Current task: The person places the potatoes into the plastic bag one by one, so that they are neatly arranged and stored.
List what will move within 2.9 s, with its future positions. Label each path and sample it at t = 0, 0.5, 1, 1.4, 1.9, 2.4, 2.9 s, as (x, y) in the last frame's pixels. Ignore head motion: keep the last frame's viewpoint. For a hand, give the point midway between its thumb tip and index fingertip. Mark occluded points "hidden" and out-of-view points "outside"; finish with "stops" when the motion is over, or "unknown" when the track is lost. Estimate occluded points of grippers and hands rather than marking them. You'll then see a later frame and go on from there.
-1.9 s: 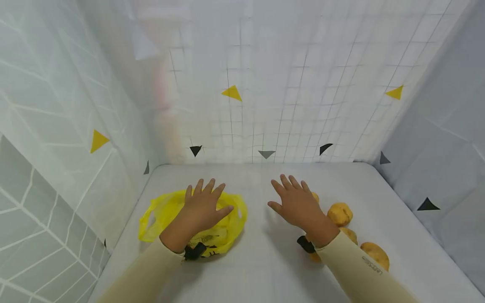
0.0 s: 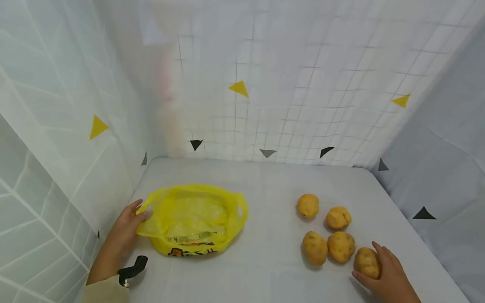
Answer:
yellow-brown potato: (368, 263) (367, 263) (376, 255) (347, 223) (319, 199) (292, 187) (269, 183)
right hand: (369, 259) (368, 262) (378, 250) (350, 216) (322, 194) (295, 182) (271, 179)

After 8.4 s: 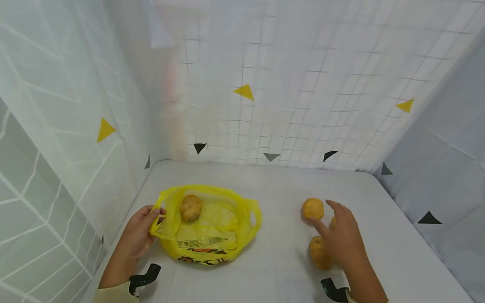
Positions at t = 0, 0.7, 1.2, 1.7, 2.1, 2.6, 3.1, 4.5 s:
yellow-brown potato: (349, 251) (349, 251) (348, 252) (347, 250) (349, 248) (351, 246) (347, 240) (308, 221)
right hand: (324, 207) (358, 235) (352, 238) (348, 240) unknown

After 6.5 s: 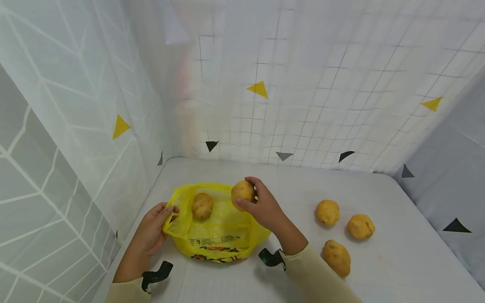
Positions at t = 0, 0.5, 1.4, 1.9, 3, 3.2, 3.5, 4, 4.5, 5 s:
yellow-brown potato: (243, 195) (232, 193) (222, 199) (220, 203) stops
right hand: (245, 188) (234, 186) (223, 194) (222, 198) (221, 198) (220, 197) (220, 196) (225, 195) (240, 185) (267, 183)

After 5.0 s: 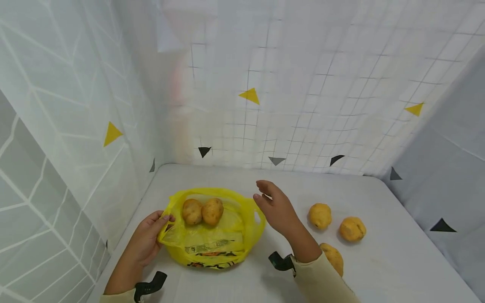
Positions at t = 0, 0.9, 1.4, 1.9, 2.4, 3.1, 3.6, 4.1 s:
right hand: (260, 188) (302, 211) (320, 221) (334, 234) (327, 243) (325, 249) (323, 249) (325, 245)

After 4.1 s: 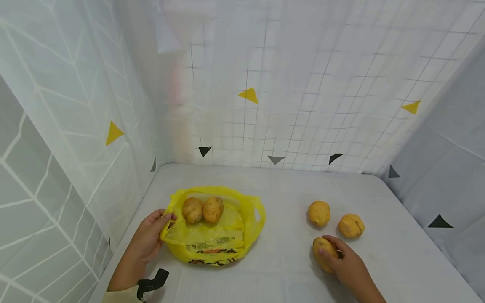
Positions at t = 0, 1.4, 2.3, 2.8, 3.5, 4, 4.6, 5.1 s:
yellow-brown potato: (326, 254) (293, 227) (252, 219) (244, 214) (236, 209) (231, 212) stops
right hand: (324, 241) (294, 214) (251, 208) (243, 205) (235, 200) (229, 204) stops

